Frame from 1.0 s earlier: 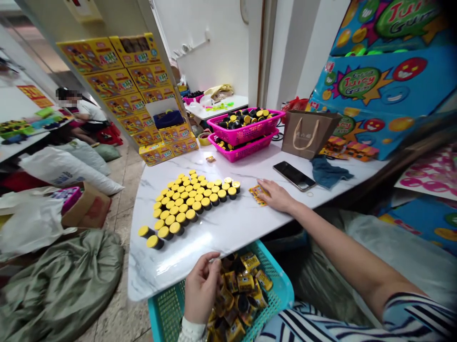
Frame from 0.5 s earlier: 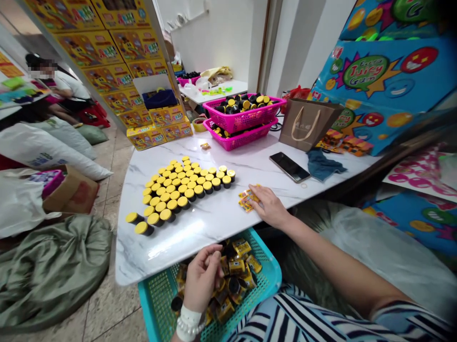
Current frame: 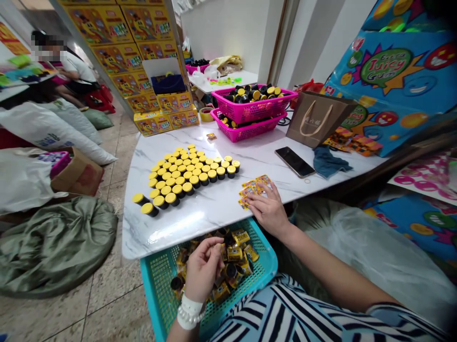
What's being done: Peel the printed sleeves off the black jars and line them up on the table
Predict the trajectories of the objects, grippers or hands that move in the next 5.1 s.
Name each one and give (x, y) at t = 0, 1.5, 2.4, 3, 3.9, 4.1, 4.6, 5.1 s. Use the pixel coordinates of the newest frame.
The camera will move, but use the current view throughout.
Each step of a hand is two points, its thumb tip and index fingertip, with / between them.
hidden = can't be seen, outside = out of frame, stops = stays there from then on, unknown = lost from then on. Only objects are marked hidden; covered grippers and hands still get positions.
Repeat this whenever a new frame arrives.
black jar with yellow lid: (188, 189) (188, 189) (188, 189) (189, 202) (191, 242) (193, 246) (196, 237) (200, 249)
yellow printed sleeve: hidden (206, 250) (184, 261) (177, 261) (178, 253) (178, 256) (182, 249) (184, 254)
left hand: (222, 244)/(223, 243) (185, 260)/(192, 270) (185, 266)/(188, 266) (169, 265)/(176, 264) (173, 252)/(181, 252) (172, 254)/(180, 256) (176, 251)/(180, 251) (178, 251)/(184, 254)
right hand: (251, 205)/(247, 204) (207, 245)/(219, 258) (189, 258)/(193, 263) (189, 207)/(187, 203) (187, 251)/(189, 239) (191, 253)/(188, 243) (192, 243)/(193, 234) (198, 257)/(194, 246)

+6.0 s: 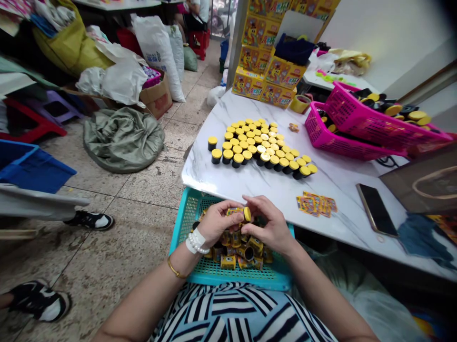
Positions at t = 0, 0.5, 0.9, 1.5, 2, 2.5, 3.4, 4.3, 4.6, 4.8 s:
black jar with yellow lid: (240, 215) (242, 222) (246, 226) (242, 231) (240, 228) (238, 230) hidden hidden hidden hidden
yellow printed sleeve: (235, 215) (237, 221) (242, 227) (239, 232) (239, 228) (238, 230) hidden hidden hidden hidden
yellow printed sleeve: hidden hidden hidden hidden hidden hidden (286, 200) (251, 215) (251, 214) (245, 211)
left hand: (246, 216)/(245, 209) (245, 220)/(245, 216) (251, 233)/(253, 219) (247, 238)/(250, 229) (238, 220)/(244, 227) (237, 216)/(233, 240) (260, 220)/(255, 210) (240, 214)/(242, 222) (238, 216)/(242, 214) (237, 217)/(242, 218)
right hand: (241, 225)/(241, 204) (251, 234)/(251, 211) (251, 235)/(252, 222) (247, 234)/(246, 233) (247, 236)/(246, 231) (241, 233)/(237, 227) (288, 206)/(285, 205) (259, 205)/(264, 223) (259, 205)/(262, 222) (254, 208)/(255, 223)

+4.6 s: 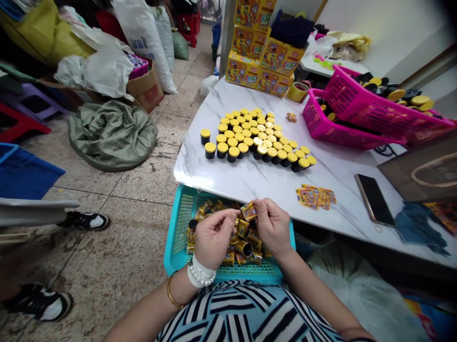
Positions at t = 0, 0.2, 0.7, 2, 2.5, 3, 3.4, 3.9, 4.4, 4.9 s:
black jar with yellow lid: (233, 154) (233, 154) (233, 154) (243, 182) (248, 186) (253, 191) (245, 194) (248, 196) stops
yellow printed sleeve: (248, 211) (242, 209) (217, 197) (217, 188) (225, 186) (226, 195) (229, 196) (232, 197) (233, 198) (232, 201)
left hand: (235, 214)/(239, 212) (233, 215)/(239, 216) (215, 204)/(214, 209) (219, 189)/(213, 199) (223, 189)/(220, 192) (225, 195)/(222, 197) (227, 195)/(225, 197) (229, 194)/(227, 196) (229, 195)/(226, 200) (232, 199)/(228, 203)
right hand: (256, 202)/(260, 219) (251, 205)/(252, 221) (236, 168)/(236, 160) (243, 179)/(235, 180) (230, 188)/(231, 195) (255, 195)/(251, 180) (245, 197)/(243, 186) (247, 196)/(244, 191) (244, 200)/(245, 193) (250, 193)/(248, 191)

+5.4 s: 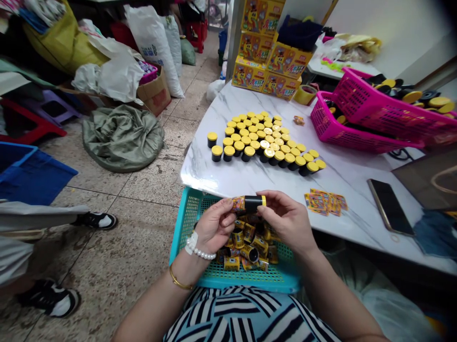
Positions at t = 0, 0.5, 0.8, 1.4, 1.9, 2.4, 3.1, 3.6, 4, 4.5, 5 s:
black jar with yellow lid: (255, 202) (251, 212) (252, 207) (250, 214) (249, 214) (246, 218) (244, 226) (248, 223) (252, 223) (247, 225) (246, 230)
yellow printed sleeve: (239, 203) (234, 208) (237, 207) (237, 213) (235, 212) (233, 214) (240, 224) (244, 221) (249, 225) (245, 225) (246, 229)
left hand: (237, 203)/(234, 204) (233, 204)/(231, 208) (235, 206)/(233, 209) (237, 208)/(234, 218) (232, 207)/(233, 211) (228, 211)/(229, 213) (254, 230)/(250, 220) (248, 221)/(248, 216) (250, 231)/(258, 220) (251, 234)/(252, 222) (251, 227)/(247, 232)
right hand: (258, 208)/(256, 197) (258, 217)/(254, 207) (256, 211)/(254, 203) (252, 213)/(253, 210) (249, 219)/(250, 208) (246, 227)/(247, 212) (252, 235)/(245, 214) (256, 234)/(256, 216) (256, 229)/(254, 218) (253, 230)/(250, 225) (250, 239)/(251, 234)

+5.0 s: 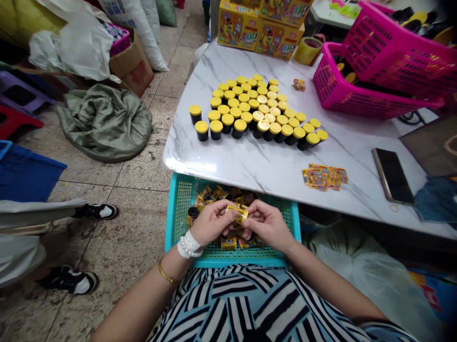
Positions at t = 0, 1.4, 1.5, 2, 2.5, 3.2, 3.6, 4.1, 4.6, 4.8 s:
yellow printed sleeve: hidden hidden hidden (252, 183) (246, 195) (230, 213) (228, 230) (230, 222) (221, 205) (213, 209)
left hand: (242, 211)/(239, 216) (264, 197)/(258, 199) (264, 193)/(257, 197) (250, 188)/(245, 192) (225, 199)/(227, 199) (228, 216)/(232, 217) (226, 218)/(223, 227) (205, 213)/(210, 222) (203, 217)/(212, 214) (207, 216)/(208, 214)
right hand: (241, 223)/(243, 217) (283, 183)/(279, 173) (279, 180)/(273, 175) (261, 196)/(253, 186) (249, 189)/(249, 206) (234, 212)/(226, 202) (227, 222)/(232, 218) (228, 219)/(228, 216) (225, 209)/(231, 214) (215, 216)/(224, 222)

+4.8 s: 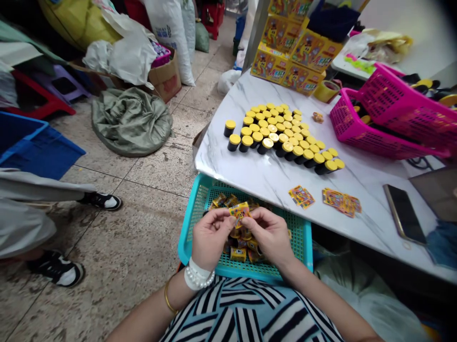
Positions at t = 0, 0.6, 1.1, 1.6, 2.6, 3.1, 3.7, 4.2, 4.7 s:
black jar with yellow lid: (233, 143) (233, 143) (232, 145) (253, 176) (258, 189) (250, 213) (255, 220) stops
yellow printed sleeve: (239, 212) (231, 213) (221, 194) (237, 180) (247, 189) (248, 213) (258, 218) (258, 218) (255, 220)
left hand: (234, 217)/(233, 216) (228, 210)/(227, 214) (217, 193)/(218, 195) (234, 180)/(231, 183) (238, 186)/(234, 184) (263, 218)/(258, 210) (266, 225)/(265, 214) (263, 220)/(261, 223) (263, 222)/(260, 231)
right hand: (242, 218)/(247, 226) (228, 218)/(236, 227) (234, 148)/(233, 141) (252, 184)/(260, 173) (257, 197)/(266, 183) (263, 222)/(262, 208) (265, 229)/(264, 218) (268, 229)/(267, 217) (263, 233)/(262, 225)

